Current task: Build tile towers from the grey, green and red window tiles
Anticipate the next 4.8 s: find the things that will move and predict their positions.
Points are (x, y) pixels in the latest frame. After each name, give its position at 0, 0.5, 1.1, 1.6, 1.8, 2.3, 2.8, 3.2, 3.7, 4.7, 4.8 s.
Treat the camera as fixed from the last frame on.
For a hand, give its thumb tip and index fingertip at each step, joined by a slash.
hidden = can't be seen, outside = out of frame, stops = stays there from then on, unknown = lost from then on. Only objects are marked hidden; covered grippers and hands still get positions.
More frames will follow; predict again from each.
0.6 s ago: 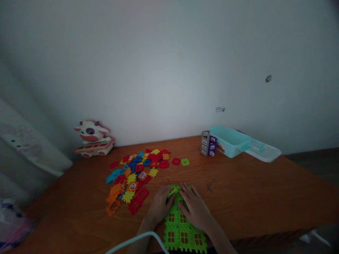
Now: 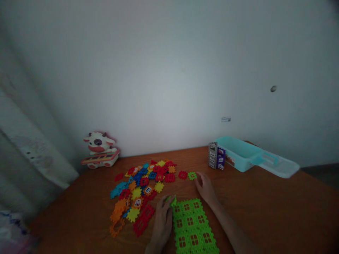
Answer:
green window tile panel: (191, 225) (191, 225) (188, 231) (190, 232) (189, 234) (189, 235) (189, 235) (189, 234) (187, 225) (191, 233) (190, 234)
green window tile: (174, 202) (173, 193) (173, 196) (175, 197) (176, 198) (176, 197) (176, 198) (177, 198) (176, 194) hidden hidden
green window tile: (192, 176) (198, 186) (191, 193) (194, 194) (195, 195) (196, 197) (194, 198) (195, 197) (193, 193) hidden hidden
left hand: (168, 208)/(174, 197) (172, 199)/(173, 189) (173, 200)/(176, 195) (173, 203)/(177, 199) (174, 205)/(177, 201) (177, 204)/(179, 203) (178, 203)/(179, 204) (178, 203)/(180, 203) (179, 198)/(180, 199) (182, 204)/(185, 193) (183, 206)/(186, 193)
right hand: (196, 179)/(193, 174) (194, 186)/(195, 182) (192, 202)/(188, 194) (195, 199)/(193, 197) (195, 198)/(195, 195) (198, 193)/(196, 192) (195, 200)/(192, 197) (192, 216)/(189, 204) (190, 208)/(187, 197) (184, 197)/(186, 189) (183, 200)/(186, 190)

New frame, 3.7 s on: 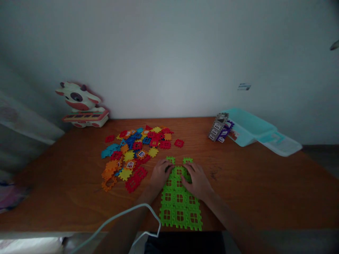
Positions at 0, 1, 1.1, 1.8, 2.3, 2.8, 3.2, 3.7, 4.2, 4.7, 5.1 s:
green window tile panel: (180, 193) (182, 200) (182, 200) (181, 199) (179, 210) (185, 216) (183, 203) (182, 187) (182, 182) (181, 170) (179, 169)
green window tile: hidden hidden hidden (175, 170) (167, 183) (170, 189) (170, 181) (172, 174) (172, 172) (171, 162) (169, 162)
green window tile: (188, 162) hidden hidden (168, 163) (156, 180) (158, 188) (159, 179) (162, 172) (162, 171) (162, 161) (160, 162)
left hand: (173, 165)/(174, 166) (176, 170)/(180, 161) (177, 172)/(180, 161) (163, 180)/(165, 171) (157, 222)/(162, 199) (157, 222)/(167, 210) (158, 203)/(167, 201) (169, 193)/(168, 197) (172, 192)/(170, 193) (172, 179)/(170, 180) (172, 178)/(169, 179)
right hand: (183, 175)/(182, 165) (178, 165)/(181, 157) (177, 167)/(181, 158) (187, 189)/(184, 184) (203, 242)/(195, 218) (215, 225)/(201, 212) (208, 210)/(199, 204) (194, 200)/(193, 202) (194, 196)/(195, 196) (193, 183)/(196, 183) (196, 181)/(197, 179)

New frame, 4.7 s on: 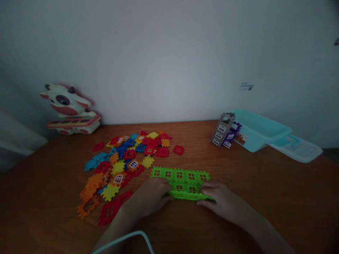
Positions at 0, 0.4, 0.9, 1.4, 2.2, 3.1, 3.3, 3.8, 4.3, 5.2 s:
green window tile panel: (181, 185) (179, 184) (179, 183) (179, 182) (180, 184) (176, 184) (178, 184) (178, 184) (178, 184) (180, 193)
green window tile: hidden hidden (147, 190) (146, 189) (157, 192) (149, 188) (149, 188) (149, 188) (149, 190) (147, 201)
green window tile: (168, 174) (166, 174) (165, 173) (164, 172) (166, 174) (164, 174) (164, 173) (166, 174) (165, 175) (166, 184)
green window tile: (157, 172) (155, 173) (153, 173) (153, 173) (155, 172) (153, 173) (154, 173) (155, 172) (154, 174) (153, 182)
left hand: (170, 196)/(168, 198) (170, 195)/(167, 196) (179, 197)/(176, 196) (181, 195)/(179, 192) (166, 199)/(167, 188) (152, 174)/(153, 169) (154, 180)/(156, 173) (156, 179)/(157, 173) (158, 180)/(156, 168) (163, 188)/(159, 190)
right hand: (197, 202)/(201, 202) (201, 199)/(202, 196) (207, 199)/(206, 196) (204, 198)/(205, 194) (202, 198)/(205, 194) (204, 169)/(203, 169) (201, 172)/(202, 173) (200, 173)/(202, 173) (199, 182)/(200, 170) (197, 186)/(206, 189)

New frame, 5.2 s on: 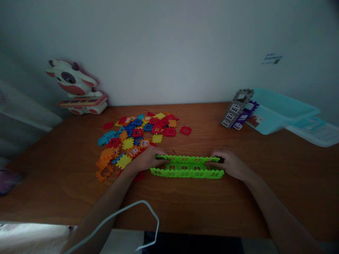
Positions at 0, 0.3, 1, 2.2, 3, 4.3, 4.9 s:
green window tile: (156, 171) (156, 172) (156, 176) (156, 170) (156, 173) (157, 164) (159, 166)
left hand: (171, 162)/(167, 164) (170, 163)/(166, 165) (171, 166)/(169, 167) (170, 163)/(173, 156) (179, 161)/(178, 161) (209, 167)/(206, 158) (209, 165)/(206, 163)
right hand: (204, 162)/(212, 165) (205, 162)/(209, 166) (205, 166)/(204, 166) (203, 162)/(206, 163) (204, 161)/(205, 162) (215, 169)/(211, 158) (217, 166)/(212, 159)

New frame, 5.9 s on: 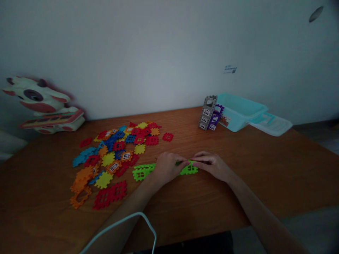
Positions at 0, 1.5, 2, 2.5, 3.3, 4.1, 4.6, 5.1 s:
green window tile panel: (167, 170) (165, 171) (167, 169) (170, 170) (170, 170) (182, 168) stops
green window tile: (140, 175) (133, 169) hidden hidden hidden hidden hidden hidden
left hand: (189, 162)/(189, 162) (168, 166)/(168, 165) (162, 165)/(164, 166) (166, 167)/(167, 165) (163, 168)/(163, 166) (166, 167)/(168, 163) (165, 167)/(166, 163) (164, 165)/(165, 164)
right hand: (193, 163)/(188, 161) (173, 167)/(170, 164) (181, 163)/(178, 162) (177, 165)/(176, 162) (170, 166)/(169, 167) (170, 165)/(168, 164) stops

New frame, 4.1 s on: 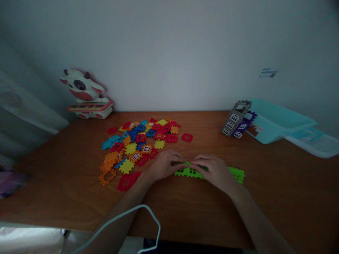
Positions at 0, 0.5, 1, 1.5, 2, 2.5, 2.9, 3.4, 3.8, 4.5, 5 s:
green window tile panel: (204, 171) (203, 171) (206, 171) (204, 172) (200, 169) (197, 170) (198, 168) (207, 151) (198, 169) stops
left hand: (187, 167)/(188, 164) (186, 167)/(187, 163) (185, 165)/(185, 164) (188, 167)/(191, 165) (181, 162)/(182, 160) (183, 164)/(185, 163) (180, 155)/(179, 148) (187, 155)/(184, 146) (180, 163)/(177, 145) (182, 175)/(182, 166) (184, 177)/(181, 167)
right hand: (191, 165)/(189, 165) (191, 165)/(190, 165) (191, 164)/(189, 163) (189, 164)/(188, 164) (205, 166)/(202, 158) (210, 170)/(203, 165) (212, 167)/(207, 165) (219, 155)/(212, 155) (211, 169)/(206, 166) (211, 180)/(208, 167) (206, 180)/(203, 169)

